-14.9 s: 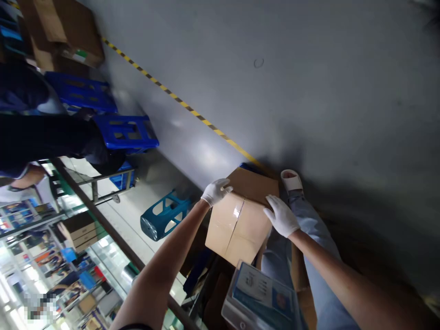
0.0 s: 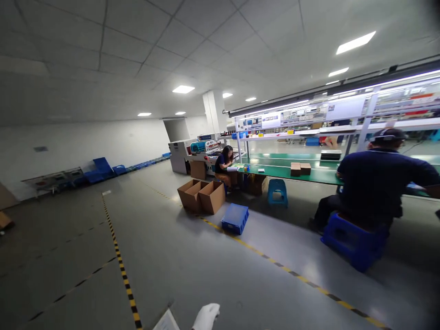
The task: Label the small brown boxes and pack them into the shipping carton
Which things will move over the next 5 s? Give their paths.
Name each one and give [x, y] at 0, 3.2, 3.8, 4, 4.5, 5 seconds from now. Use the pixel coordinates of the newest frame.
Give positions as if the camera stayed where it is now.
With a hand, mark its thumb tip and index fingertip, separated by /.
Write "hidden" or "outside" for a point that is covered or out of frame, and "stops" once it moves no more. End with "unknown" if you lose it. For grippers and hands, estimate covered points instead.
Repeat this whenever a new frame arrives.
open empty brown carton: [212, 197] [236, 183] [229, 213] [227, 221] [227, 221] hidden

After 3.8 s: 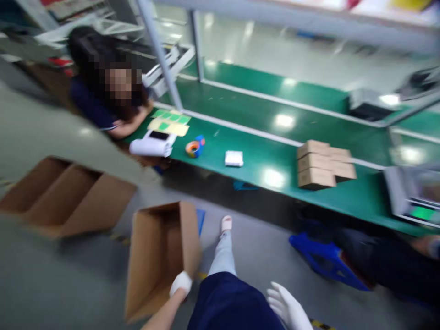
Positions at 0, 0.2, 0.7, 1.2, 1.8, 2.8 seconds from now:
group of five small brown boxes: [323, 165] [323, 165] [325, 161] [319, 163] [264, 152] [260, 146]
right hand: [284, 288]/[273, 284] [288, 231]/[281, 231] [337, 164]/[351, 159] [332, 154]/[342, 149] [272, 141]/[282, 139] [269, 132]/[276, 130]

